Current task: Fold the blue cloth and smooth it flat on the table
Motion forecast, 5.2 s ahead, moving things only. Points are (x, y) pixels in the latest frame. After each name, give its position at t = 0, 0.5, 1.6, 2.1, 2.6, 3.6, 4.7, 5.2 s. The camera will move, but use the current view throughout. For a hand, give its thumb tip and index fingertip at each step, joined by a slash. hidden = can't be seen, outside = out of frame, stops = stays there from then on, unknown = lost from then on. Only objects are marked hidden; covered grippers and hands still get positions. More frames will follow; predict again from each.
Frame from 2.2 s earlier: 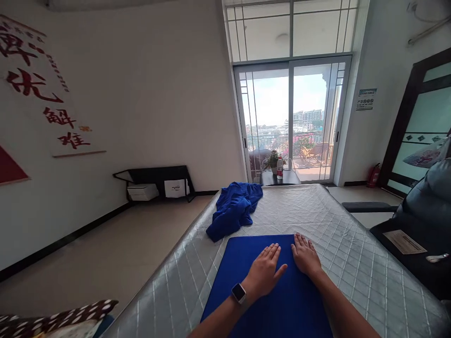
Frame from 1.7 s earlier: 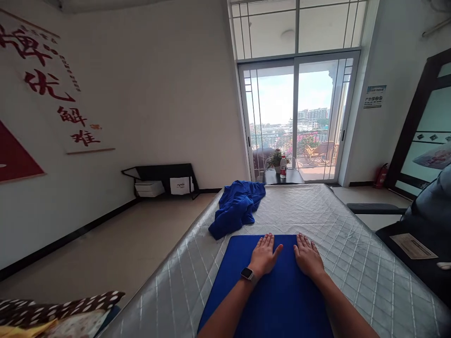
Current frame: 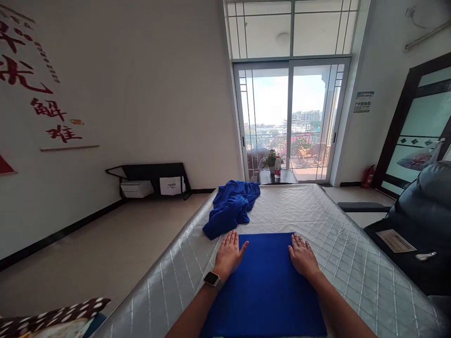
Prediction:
left hand: (249, 244)/(240, 233) (294, 249)/(289, 237) (239, 245)/(230, 236) (261, 243)/(260, 235) (292, 245)/(288, 235) (244, 244)/(237, 234) (295, 247)/(292, 235) (268, 245)/(262, 235)

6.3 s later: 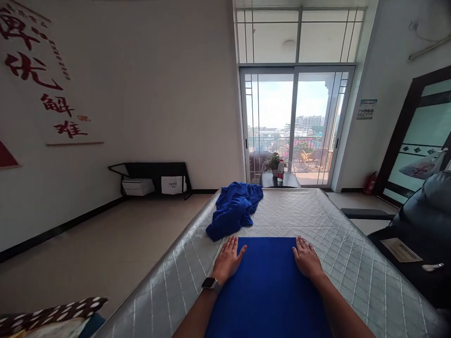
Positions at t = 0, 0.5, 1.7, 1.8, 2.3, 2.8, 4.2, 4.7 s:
left hand: (246, 247)/(237, 237) (252, 246)/(242, 236) (246, 249)/(239, 238) (246, 249)/(239, 238) (246, 249)/(239, 238) (246, 249)/(238, 238) (266, 258)/(258, 245) (244, 258)/(237, 243)

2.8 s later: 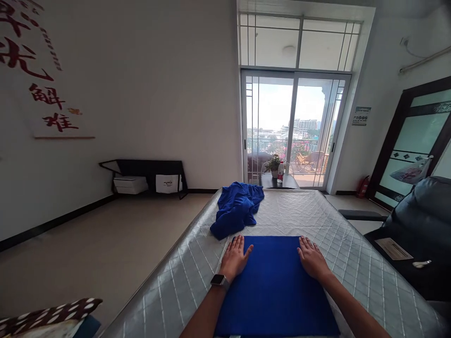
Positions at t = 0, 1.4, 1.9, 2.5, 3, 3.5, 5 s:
left hand: (252, 247)/(243, 237) (272, 255)/(263, 243) (249, 256)/(242, 242) (249, 255)/(242, 243) (252, 253)/(243, 241) (313, 268)/(306, 251) (249, 260)/(239, 247)
right hand: (298, 251)/(299, 240) (301, 255)/(301, 244) (299, 255)/(301, 244) (300, 257)/(301, 245) (300, 261)/(302, 248) (303, 266)/(300, 251) (303, 271)/(304, 255)

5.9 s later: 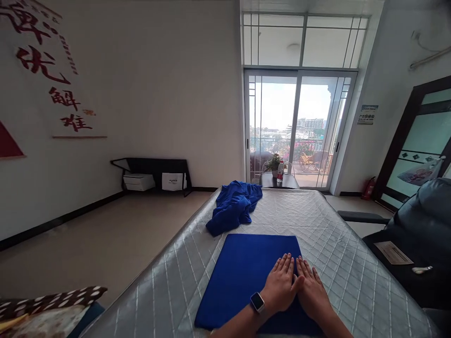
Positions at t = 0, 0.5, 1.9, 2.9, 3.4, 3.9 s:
left hand: (301, 281)/(296, 260) (237, 279)/(233, 259) (307, 312)/(305, 280) (222, 303)/(217, 275) (223, 302)/(217, 275) (275, 286)/(267, 263)
right hand: (297, 280)/(295, 263) (295, 278)/(296, 261) (297, 307)/(298, 285) (294, 307)/(299, 284) (290, 287)/(293, 268) (293, 283)/(297, 265)

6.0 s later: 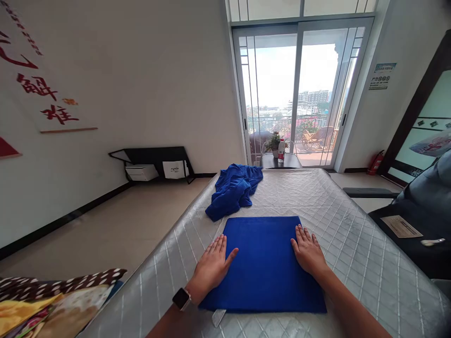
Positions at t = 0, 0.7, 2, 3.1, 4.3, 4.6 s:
left hand: (238, 253)/(230, 236) (265, 241)/(258, 227) (241, 238)/(232, 226) (271, 229)/(265, 219) (244, 227)/(238, 218) (270, 226)/(265, 217)
right hand: (293, 241)/(297, 228) (294, 241)/(297, 228) (291, 229)/(295, 218) (292, 229)/(295, 218) (292, 232)/(296, 221) (293, 233)/(296, 221)

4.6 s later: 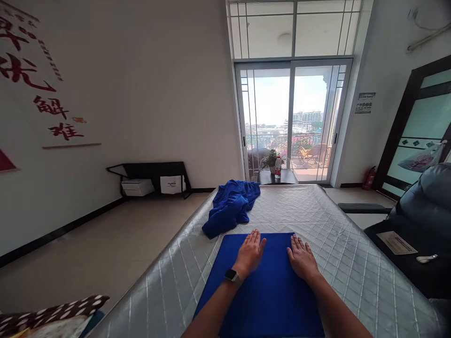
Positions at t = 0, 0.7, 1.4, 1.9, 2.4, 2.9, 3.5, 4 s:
left hand: (266, 243)/(262, 234) (245, 246)/(238, 236) (240, 247)/(233, 236) (269, 253)/(262, 239) (262, 259)/(255, 244) (239, 257)/(232, 244) stops
right hand: (289, 250)/(292, 238) (290, 250)/(292, 238) (289, 251)/(292, 239) (289, 252)/(293, 240) (289, 252)/(293, 239) (289, 252)/(293, 240) (293, 263)/(296, 248) (291, 267)/(294, 251)

